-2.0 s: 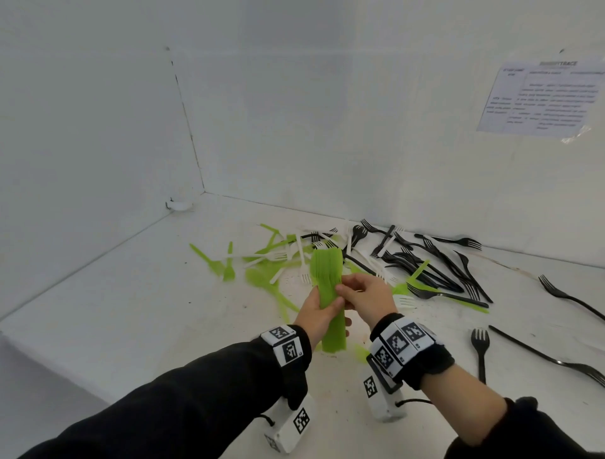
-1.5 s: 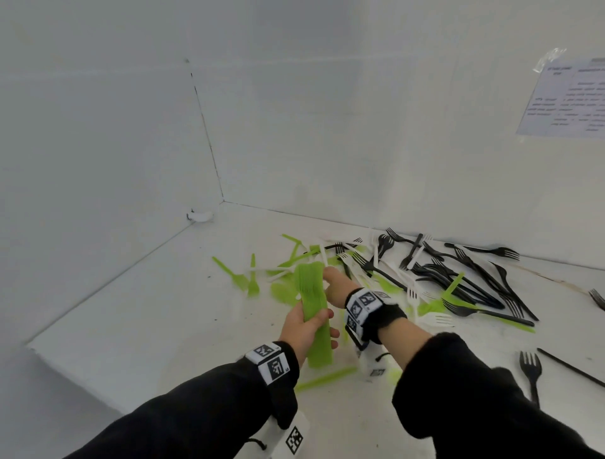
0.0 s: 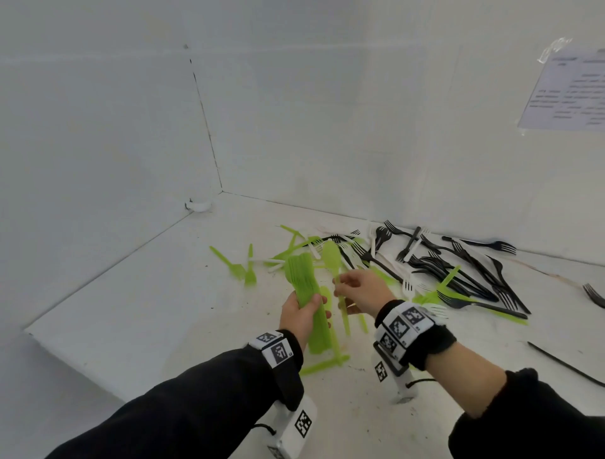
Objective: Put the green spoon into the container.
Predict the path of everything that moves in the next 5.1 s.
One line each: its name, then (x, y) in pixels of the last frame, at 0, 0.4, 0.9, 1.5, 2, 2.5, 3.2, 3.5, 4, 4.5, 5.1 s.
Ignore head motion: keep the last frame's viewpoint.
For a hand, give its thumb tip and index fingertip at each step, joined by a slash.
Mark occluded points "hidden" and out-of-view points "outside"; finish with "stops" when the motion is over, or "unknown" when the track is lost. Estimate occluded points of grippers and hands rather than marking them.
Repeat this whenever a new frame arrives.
stack of green plastic spoons: (310, 301) (307, 300) (275, 295) (287, 307) (320, 319) (310, 315) (294, 305) (303, 306) (324, 318) (401, 330) (604, 407)
green plastic spoon: hidden hidden (304, 306) (325, 283) hidden hidden hidden hidden hidden hidden hidden
left hand: (318, 296)/(320, 295) (321, 294)/(322, 293) (288, 291)/(285, 293) (298, 298)/(299, 302) (328, 312)/(332, 307) (325, 306)/(323, 301) (308, 297)/(304, 296) (318, 299)/(312, 296) (337, 312)/(333, 308) (419, 329)/(417, 317) outside
right hand: (333, 287)/(332, 284) (325, 292)/(315, 289) (315, 314)/(314, 305) (333, 287)/(328, 287) (334, 311)/(328, 298) (325, 307)/(318, 301) (315, 278)/(304, 265) (331, 287)/(318, 281) (362, 289)/(354, 277) (398, 309)/(401, 318) outside/(581, 379)

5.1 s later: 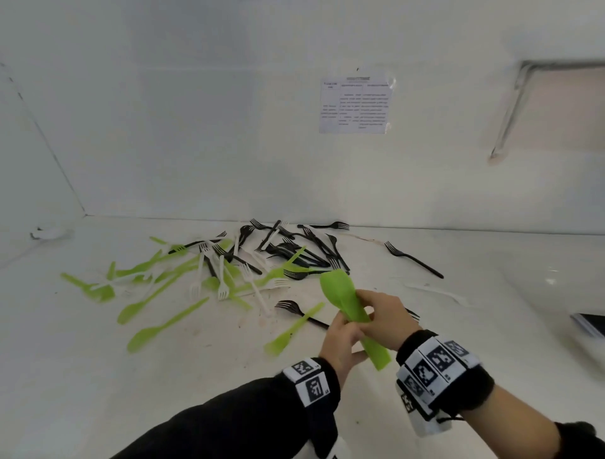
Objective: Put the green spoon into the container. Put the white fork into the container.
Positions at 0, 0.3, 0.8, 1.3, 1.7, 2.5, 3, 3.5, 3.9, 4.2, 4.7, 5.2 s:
stack of green plastic spoons: (354, 315) (390, 315) (501, 315) outside outside outside outside outside outside stops
clear container with sorted cutlery: (572, 303) (572, 303) (572, 303) (572, 303) (572, 303) (572, 303) (572, 303) (572, 303) (572, 303) outside outside outside
left hand: (359, 340)/(372, 307) (393, 316)/(404, 313) (518, 323)/(530, 319) outside/(586, 307) outside outside outside/(569, 305) outside/(567, 307) outside/(556, 319) (594, 344)/(542, 327) outside outside
right hand: (351, 323)/(344, 301) (392, 328)/(384, 310) (512, 326)/(495, 299) outside outside outside outside outside outside outside outside outside

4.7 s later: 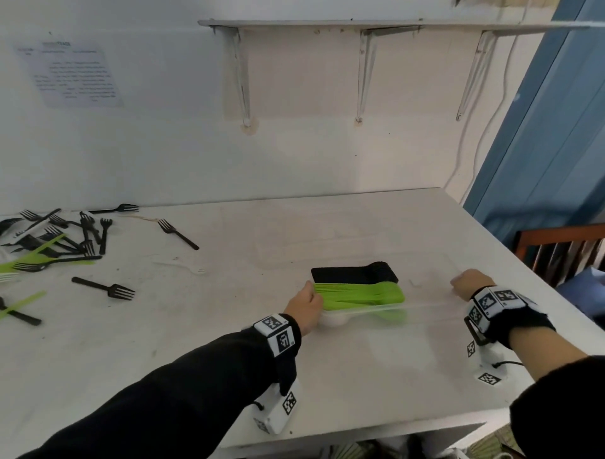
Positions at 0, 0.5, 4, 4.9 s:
clear container with sorted cutlery: (383, 287) (391, 285) (338, 274) hidden
left hand: (320, 294)/(321, 286) (326, 281)/(316, 278) (140, 312)/(143, 295) outside
right hand: (459, 284)/(460, 285) (459, 257)/(471, 257) (295, 280)/(287, 286) (160, 241)/(173, 239)

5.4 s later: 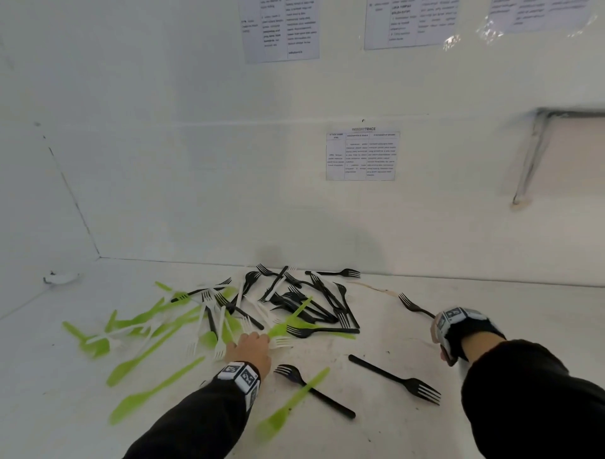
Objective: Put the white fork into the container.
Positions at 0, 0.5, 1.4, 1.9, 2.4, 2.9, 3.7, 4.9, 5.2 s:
small bunch of white plastic forks: hidden hidden (281, 321) (263, 315) (259, 309) (253, 308) (246, 289) (228, 293) (226, 304)
bunch of white plastic forks: hidden hidden hidden hidden hidden hidden (274, 263) (267, 284) (270, 274)
white plastic fork: (433, 341) (420, 332) (296, 307) hidden hidden hidden hidden hidden hidden
left hand: (266, 347)/(268, 333) (264, 342)/(270, 341) (283, 307)/(291, 315) (267, 305)/(274, 317) (261, 306)/(269, 314) (257, 307)/(265, 313) (261, 300)/(250, 297) (231, 292)/(235, 300) (237, 300)/(238, 305)
right hand: (449, 351)/(441, 331) (424, 328)/(424, 313) (295, 314)/(289, 321) (259, 321)/(261, 319) (321, 271)/(325, 259) (311, 272)/(318, 268) (280, 274)/(278, 280) (276, 289)/(279, 286) (273, 277)/(269, 276)

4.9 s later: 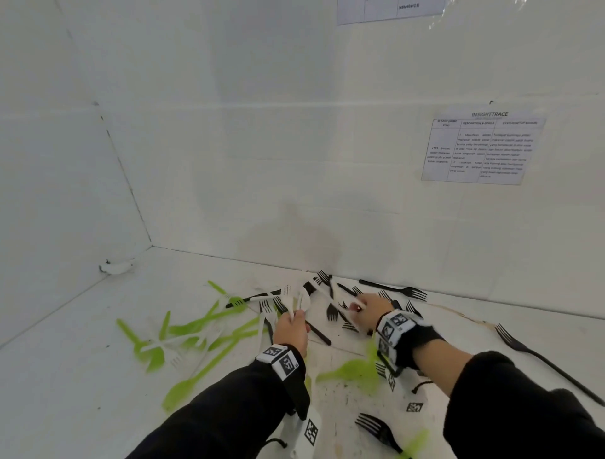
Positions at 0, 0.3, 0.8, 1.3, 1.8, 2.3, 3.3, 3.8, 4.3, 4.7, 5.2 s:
small bunch of white plastic forks: (296, 312) (297, 329) (330, 367) (305, 379) (269, 371) (268, 374) (236, 340) (253, 328) (265, 322) (231, 318) (219, 326)
bunch of white plastic forks: (338, 303) (350, 296) (330, 302) (324, 320) (302, 320) (303, 345) (280, 343) (308, 318) (324, 300) (287, 301) (285, 295)
left hand: (298, 310)/(304, 322) (310, 326)/(312, 332) (324, 356)/(334, 366) (307, 363)/(325, 398) (266, 368)/(269, 400) (265, 384)/(278, 391) (245, 350)/(246, 354) (236, 348)/(255, 343) (266, 329)/(262, 322) (237, 316)/(241, 330) (227, 327)/(228, 336)
right hand: (350, 311)/(351, 305) (355, 301)/(348, 298) (329, 324)/(326, 317) (311, 343)/(309, 332) (295, 316)/(293, 327) (282, 350)/(286, 352) (290, 355)/(282, 348) (301, 328)/(303, 317) (317, 301)/(319, 312) (283, 310)/(287, 314) (288, 301)/(299, 300)

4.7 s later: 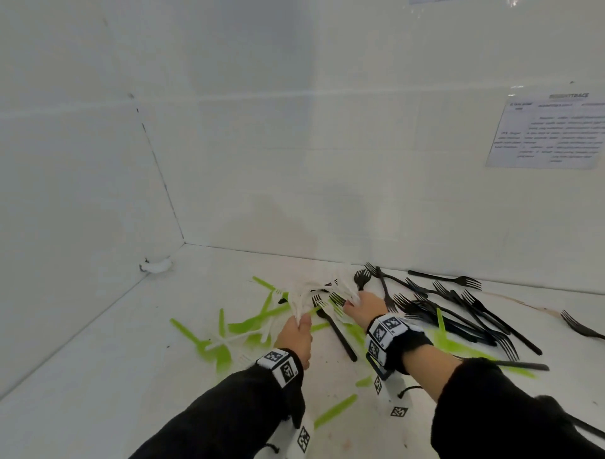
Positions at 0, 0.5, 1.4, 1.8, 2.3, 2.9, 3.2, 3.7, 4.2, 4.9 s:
small bunch of white plastic forks: (299, 314) (286, 322) (286, 322) (310, 325) (360, 341) (395, 355) (402, 353) (409, 348) (415, 355) (416, 359)
bunch of white plastic forks: (349, 294) (345, 289) (329, 299) (347, 301) (391, 331) (433, 353) (434, 357) (445, 350) (446, 351) (447, 354)
left hand: (305, 312)/(308, 326) (295, 324)/(297, 333) (294, 325)/(300, 332) (315, 324)/(326, 334) (364, 344)/(379, 353) (399, 348)/(416, 371) (406, 354)/(419, 358) (410, 350)/(429, 360) (415, 357)/(441, 368) (413, 360)/(433, 361)
right hand: (346, 303)/(349, 307) (351, 294)/(358, 293) (329, 314)/(343, 311) (329, 311)/(336, 320) (369, 337)/(373, 343) (416, 348)/(417, 358) (428, 354)/(422, 347) (438, 353)/(439, 356) (423, 359)/(431, 366) (429, 362)/(422, 364)

